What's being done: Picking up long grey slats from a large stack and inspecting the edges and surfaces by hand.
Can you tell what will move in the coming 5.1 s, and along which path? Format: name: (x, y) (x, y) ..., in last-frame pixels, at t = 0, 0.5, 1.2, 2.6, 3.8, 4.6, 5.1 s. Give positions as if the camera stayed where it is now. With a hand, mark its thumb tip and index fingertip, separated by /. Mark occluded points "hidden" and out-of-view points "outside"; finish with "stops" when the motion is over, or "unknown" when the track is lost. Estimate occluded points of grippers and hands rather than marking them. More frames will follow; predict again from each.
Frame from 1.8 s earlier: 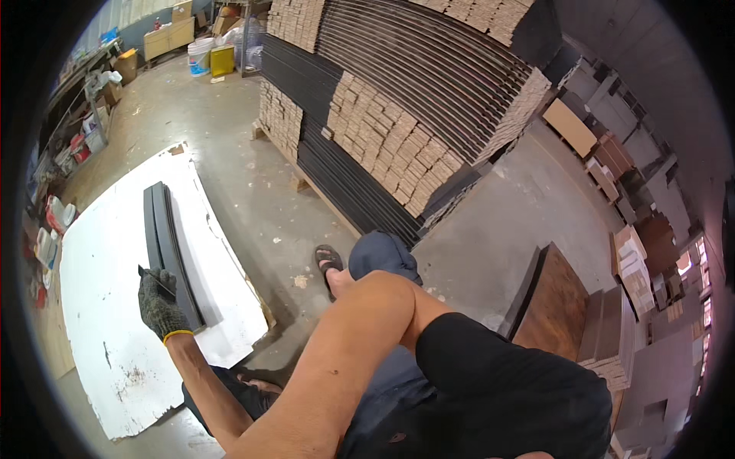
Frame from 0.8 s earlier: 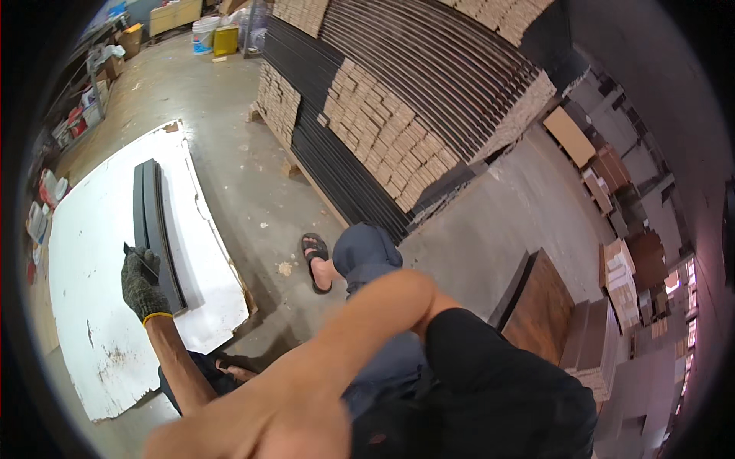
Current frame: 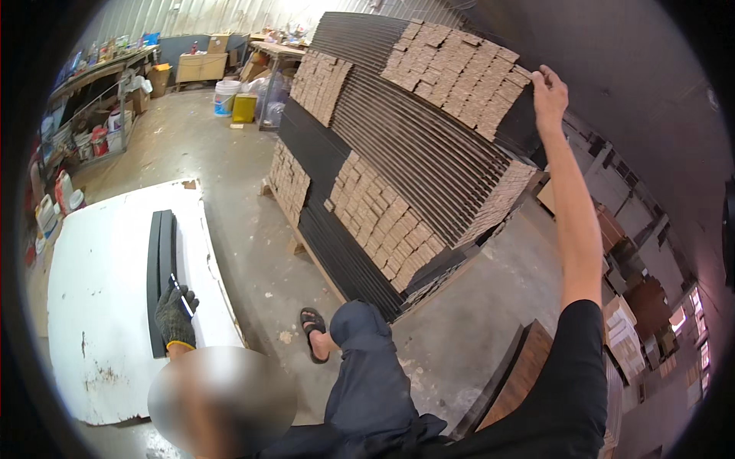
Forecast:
long dark grey slat: hidden hidden (542, 95) (510, 139) (236, 323) (244, 304) (225, 348)
small thin blade tool: (181, 295) (186, 293) (189, 298) (182, 318) (217, 315) (151, 279) (118, 292)
left hand: (177, 288)/(177, 282) (184, 289)/(180, 281) (186, 287)/(184, 284) (178, 313)/(177, 307) (212, 304)/(218, 300) (155, 285)/(155, 282) (118, 299)/(115, 294)
right hand: (535, 72)/(541, 67) (536, 75)/(539, 76) (545, 77)/(551, 81) (501, 146)/(504, 148) (311, 384)/(301, 375) (288, 311)/(282, 336) (281, 341)/(281, 371)

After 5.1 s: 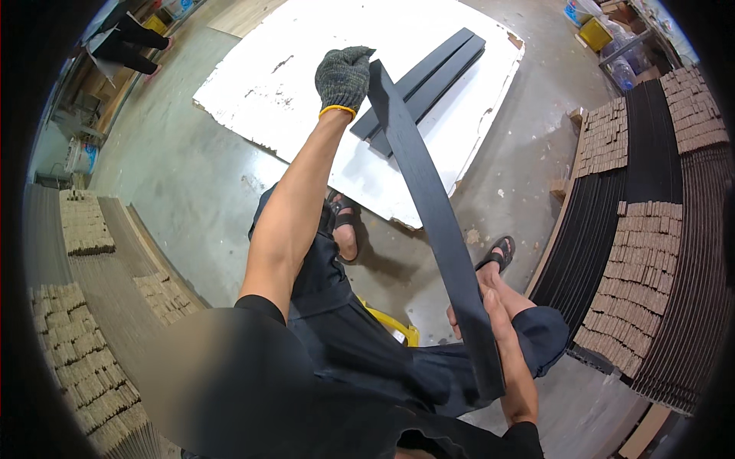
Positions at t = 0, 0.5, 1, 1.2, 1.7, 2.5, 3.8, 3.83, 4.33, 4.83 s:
long dark grey slat: (438, 218) (451, 225) (448, 210) (443, 216) (465, 231) (476, 242) (494, 258) (494, 258) (494, 257) (528, 246)
small thin blade tool: (371, 53) (375, 60) (379, 69) (381, 73) (388, 78) hidden hidden hidden (513, 226) (491, 264)
left hand: (365, 59)/(366, 53) (442, 141)/(450, 138) (387, 65)/(387, 58) (377, 61)/(383, 56) (399, 78)/(403, 71) (450, 168)/(463, 166) (493, 220)/(510, 212) (492, 233)/(510, 226) (488, 233)/(511, 221) (470, 285)/(492, 270)
right hand: (495, 292)/(452, 293) (492, 291)/(458, 298) (495, 308)/(463, 299) (482, 309)/(454, 304) (499, 256)/(459, 247) (503, 259)/(463, 262) (515, 221)/(489, 216) (517, 220)/(490, 214) (523, 207)/(494, 200) (573, 196)/(555, 181)

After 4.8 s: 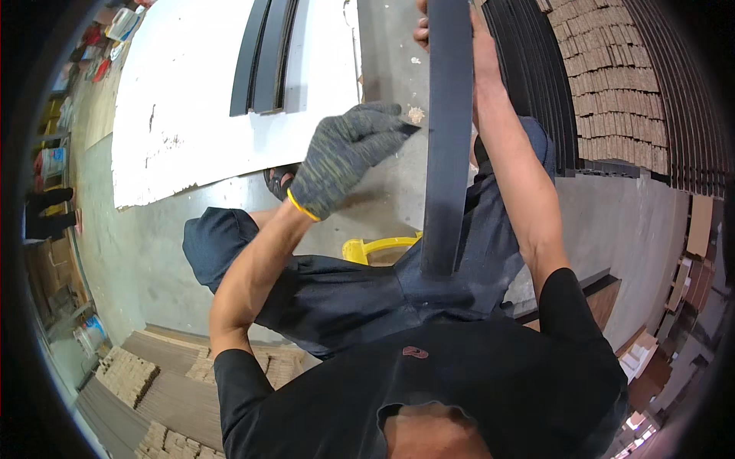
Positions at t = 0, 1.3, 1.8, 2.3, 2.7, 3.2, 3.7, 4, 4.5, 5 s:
long dark grey slat: (450, 86) (433, 74) (410, 43) (392, 109) (385, 132) (394, 121) (389, 116) (384, 120) (398, 125) (413, 114)
small thin blade tool: (407, 130) (349, 93) (226, 38) (203, 25) (223, 26) (239, 31) (260, 39) (255, 45) (322, 64) (395, 96)
left hand: (400, 166)/(414, 134) (354, 130)/(360, 91) (229, 48)/(231, 41) (204, 35)/(204, 27) (223, 36)/(222, 28) (326, 74)/(332, 53) (258, 57)/(265, 43) (244, 59)/(249, 50) (355, 119)/(369, 89) (369, 107)/(377, 82)
right hand: (460, 6)/(426, 4) (433, 22)/(406, 22) (418, 60)/(404, 50) (463, 137)/(427, 145) (463, 170)/(423, 170) (464, 145)/(425, 155) (461, 147)/(426, 149) (458, 151)/(422, 155) (442, 129)/(408, 156) (424, 82)/(388, 105)

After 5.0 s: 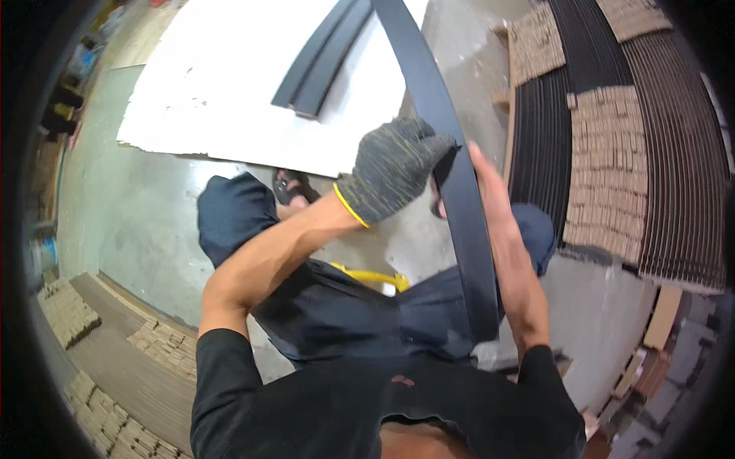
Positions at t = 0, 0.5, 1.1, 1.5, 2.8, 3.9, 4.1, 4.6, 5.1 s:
long dark grey slat: (455, 166) (454, 136) (483, 117) (510, 113) (414, 113) (449, 167) (454, 145) (357, 68) (333, 49)
small thin blade tool: (452, 148) (439, 133) (420, 114) (409, 102) hidden hidden hidden hidden hidden
left hand: (428, 149)/(444, 132) (441, 191)/(467, 176) (432, 283)/(457, 278) (398, 117)/(407, 101) (378, 72)/(390, 55) (439, 157)/(445, 130) (454, 157)/(472, 113) (390, 108)/(395, 75) (342, 87)/(344, 52)
right hand: (473, 144)/(437, 152) (472, 95)/(429, 96) (512, 63)/(479, 57) (514, 108)/(490, 101) (444, 173)/(448, 124) (473, 234)/(476, 185) (463, 152)/(462, 151) (359, 48)/(359, 44) (338, 25)/(343, 27)

